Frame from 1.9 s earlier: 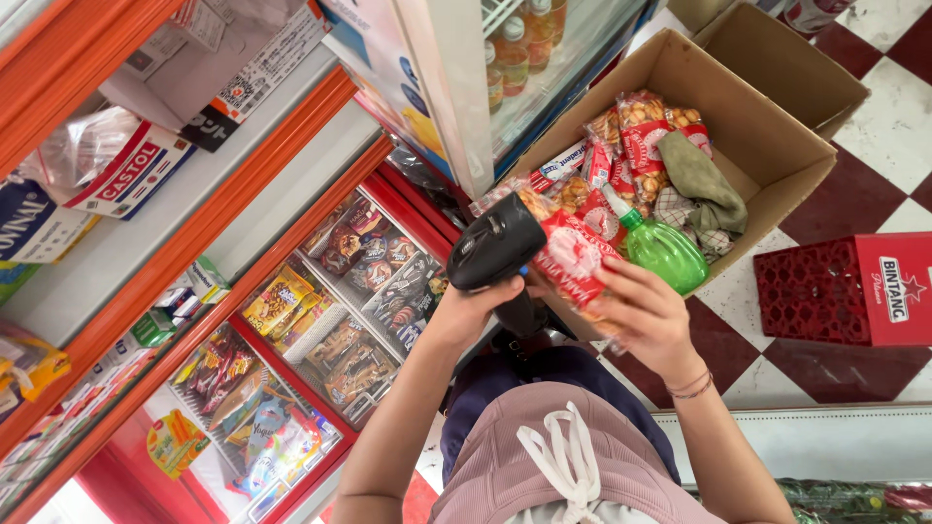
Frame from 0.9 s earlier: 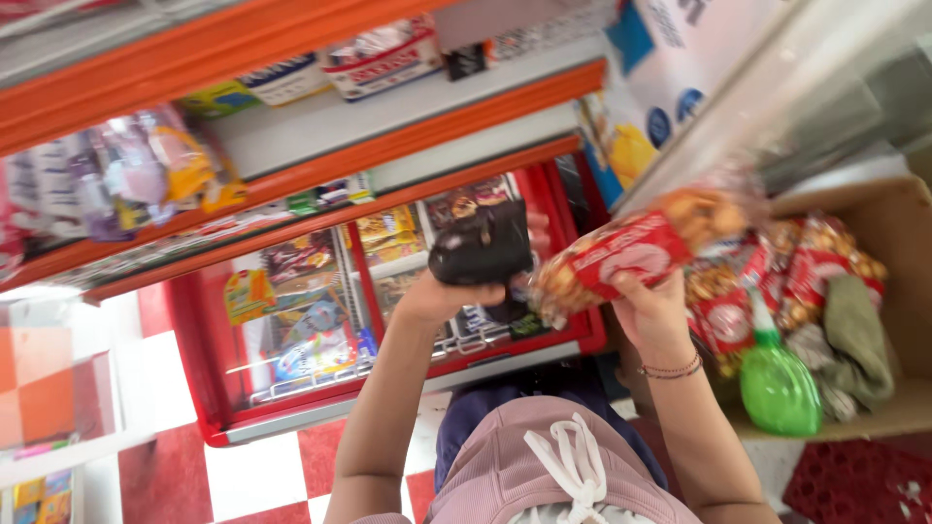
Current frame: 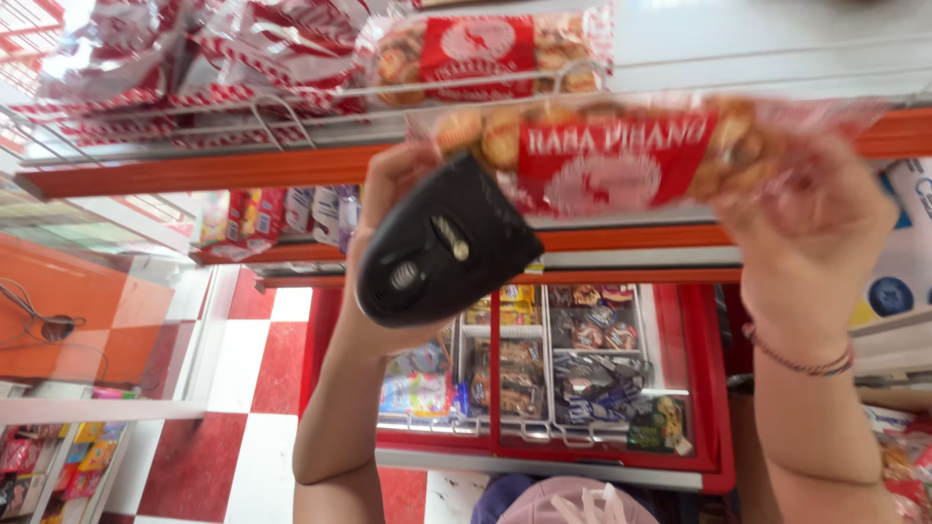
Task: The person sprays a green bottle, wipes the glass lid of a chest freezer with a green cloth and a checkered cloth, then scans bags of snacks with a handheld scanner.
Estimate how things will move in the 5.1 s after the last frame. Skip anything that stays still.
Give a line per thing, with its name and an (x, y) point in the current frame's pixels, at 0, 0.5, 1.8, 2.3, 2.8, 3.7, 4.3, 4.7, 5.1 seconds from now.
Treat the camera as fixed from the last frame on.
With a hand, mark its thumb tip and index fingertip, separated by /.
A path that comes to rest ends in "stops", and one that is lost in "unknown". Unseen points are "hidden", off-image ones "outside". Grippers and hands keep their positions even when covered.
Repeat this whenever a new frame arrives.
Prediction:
black handheld barcode scanner: (444, 245) (379, 62) (538, 270) (723, 430) (870, 509) (835, 495) (832, 490) (835, 486) outside
red Rasa Pisang snack bag: (612, 157) (543, 2) (485, 44) hidden hidden hidden hidden hidden hidden
red Rasa Pisang snack bag: (825, 489) (825, 489) (825, 489) (825, 489) (825, 489) (825, 489) (827, 474) (820, 491) (857, 478)
left hand: (496, 285)/(442, 163) (418, 123)/(381, 29) (553, 285)/(538, 226) (720, 459)/(722, 444) outside (831, 523)/(823, 494) (826, 519)/(820, 493) (833, 522)/(829, 509) outside
right hand: (716, 203)/(754, 155) (636, 13)/outside (691, 175)/(740, 131) (784, 503)/(820, 488) outside outside outside/(919, 503) outside/(897, 517) outside

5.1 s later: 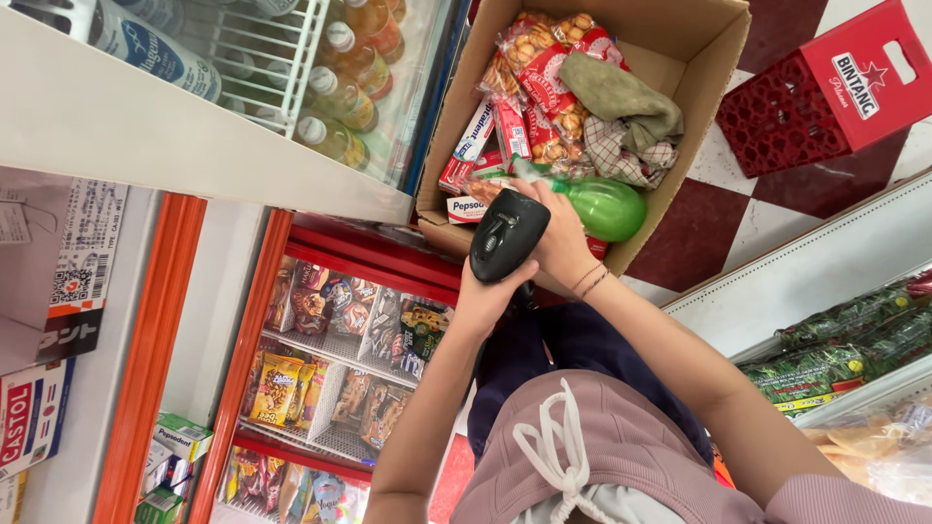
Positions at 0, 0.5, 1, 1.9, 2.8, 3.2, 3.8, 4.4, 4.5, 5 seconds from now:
black handheld barcode scanner: (507, 236) (464, 236) (421, 261) (321, 362) (157, 517) outside outside outside outside outside
red Rasa Pisang snack bag: (498, 186) (503, 224) (493, 216) (410, 276) (252, 408) (215, 336) (182, 395) (97, 473) (22, 498) outside
left hand: (534, 269)/(525, 244) (502, 256)/(481, 231) (461, 288)/(431, 234) (349, 372)/(339, 367) (191, 520)/(154, 490) outside outside outside outside outside
right hand: (519, 224)/(510, 194) (513, 253)/(504, 218) (546, 242)/(528, 207) (431, 321)/(403, 277) (211, 398)/(204, 369) (226, 443)/(203, 427) (129, 477)/(104, 445) (47, 522)/outside outside outside

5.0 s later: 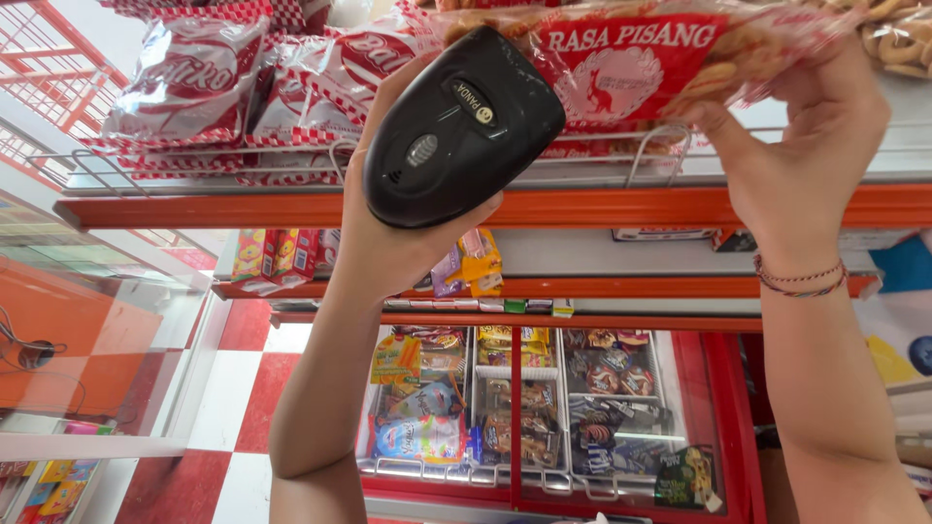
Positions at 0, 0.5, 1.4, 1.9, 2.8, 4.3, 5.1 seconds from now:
black handheld barcode scanner: (460, 128) (469, 122) (449, 107) (452, 157) (696, 443) outside outside
red Rasa Pisang snack bag: (629, 65) (604, 64) (593, 102) (562, 96) (562, 96) hidden hidden
left hand: (500, 196)/(446, 74) (490, 189)/(469, 106) (468, 169)/(453, 123) (468, 192)/(460, 130) (693, 473)/(693, 453) outside outside
right hand: (698, 115)/(747, 55) (681, 101)/(723, 61) (694, 108)/(705, 103) (708, 113)/(785, 28) (763, 465)/(783, 443) outside outside

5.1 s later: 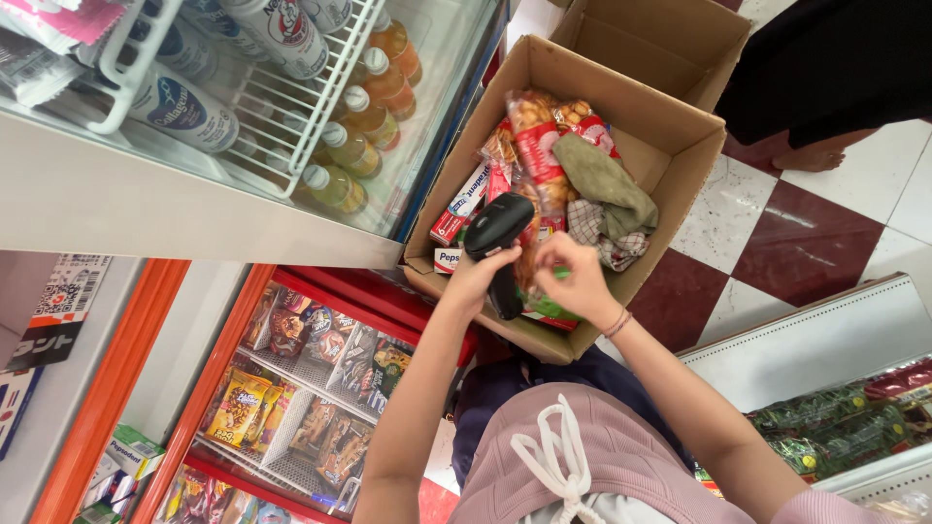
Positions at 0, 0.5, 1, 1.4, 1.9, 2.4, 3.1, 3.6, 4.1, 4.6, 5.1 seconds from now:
black handheld barcode scanner: (498, 230) (503, 220) (511, 224) (497, 234) (473, 258) (538, 298) (398, 306) (288, 397) outside outside outside
red Rasa Pisang snack bag: (539, 240) (550, 243) (552, 235) (552, 212) (556, 217) (539, 206) (463, 298) (343, 354) (196, 435) outside outside
left hand: (518, 252)/(515, 238) (513, 222)/(539, 224) (526, 231)/(546, 218) (520, 261)/(522, 213) (504, 278)/(491, 256) (552, 327)/(545, 309) (415, 329)/(426, 276) (323, 421)/(309, 370) outside outside outside
right hand: (541, 271)/(541, 263) (527, 336)/(519, 330) (533, 327)/(529, 311) (596, 250)/(575, 225) (596, 244)/(586, 217) (603, 217)/(574, 207) (532, 340)/(490, 336) (416, 329)/(391, 312) (258, 389)/(227, 372) outside outside

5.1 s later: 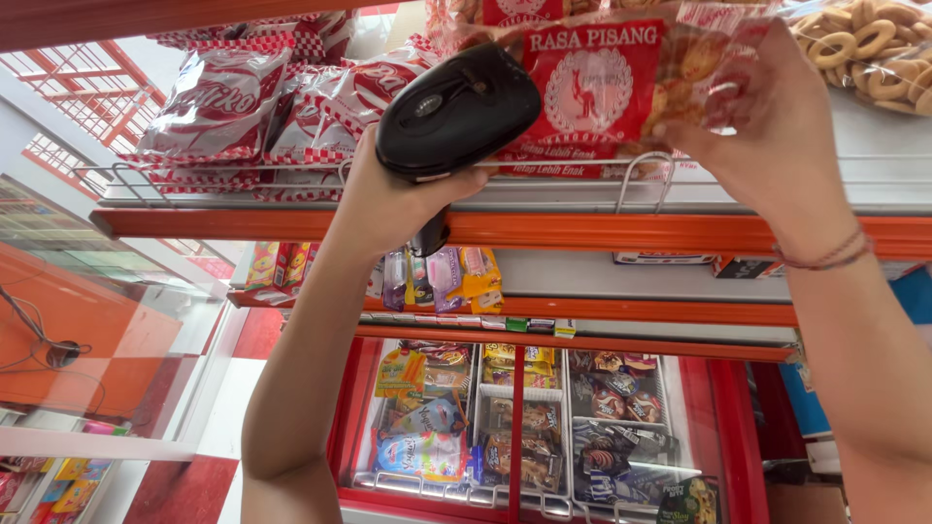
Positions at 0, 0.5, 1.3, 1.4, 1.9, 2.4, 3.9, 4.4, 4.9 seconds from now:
black handheld barcode scanner: (457, 114) (443, 118) (451, 129) (453, 129) (458, 182) (630, 406) outside outside outside
red Rasa Pisang snack bag: (597, 84) (592, 100) (584, 131) (586, 136) (558, 146) stops
left hand: (482, 179)/(480, 144) (464, 187)/(458, 135) (456, 194)/(462, 156) (455, 193)/(458, 155) (472, 210)/(462, 163) (641, 443)/(636, 412) outside outside outside
right hand: (665, 126)/(713, 46) (664, 149)/(701, 79) (695, 123)/(692, 115) (696, 124)/(697, 126) (754, 192)/(813, 136) (722, 442)/(733, 420) outside outside outside

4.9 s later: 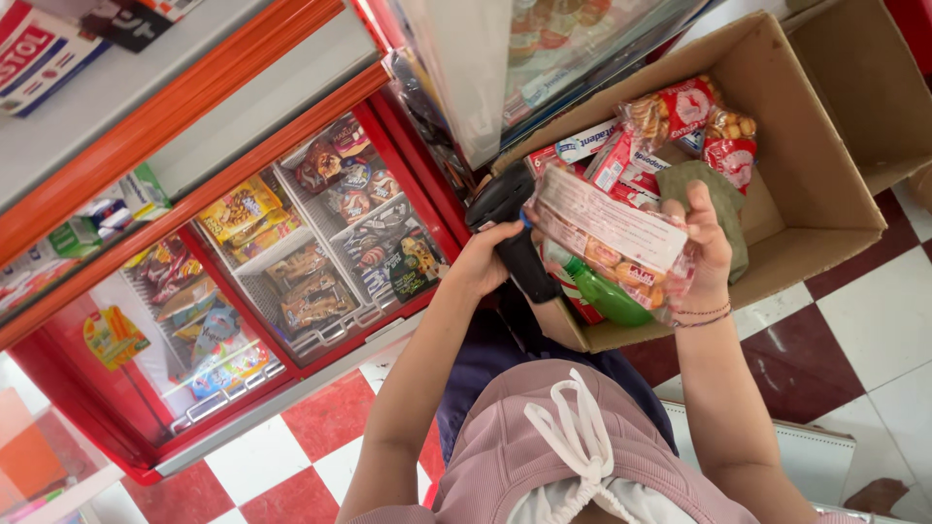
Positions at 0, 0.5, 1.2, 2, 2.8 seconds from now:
black handheld barcode scanner: (504, 208) (396, 253) (351, 353) (150, 364) (56, 385)
red Rasa Pisang snack bag: (609, 237) (480, 218) (317, 248) (213, 322) (158, 270)
left hand: (520, 226)/(524, 216) (427, 276)/(416, 234) (373, 380)/(355, 345) (187, 370)/(165, 332) (107, 396)/(63, 340)
right hand: (684, 234)/(695, 207) (599, 204)/(545, 191) (372, 260)/(354, 242) (320, 348)/(246, 328) (249, 266)/(222, 215)

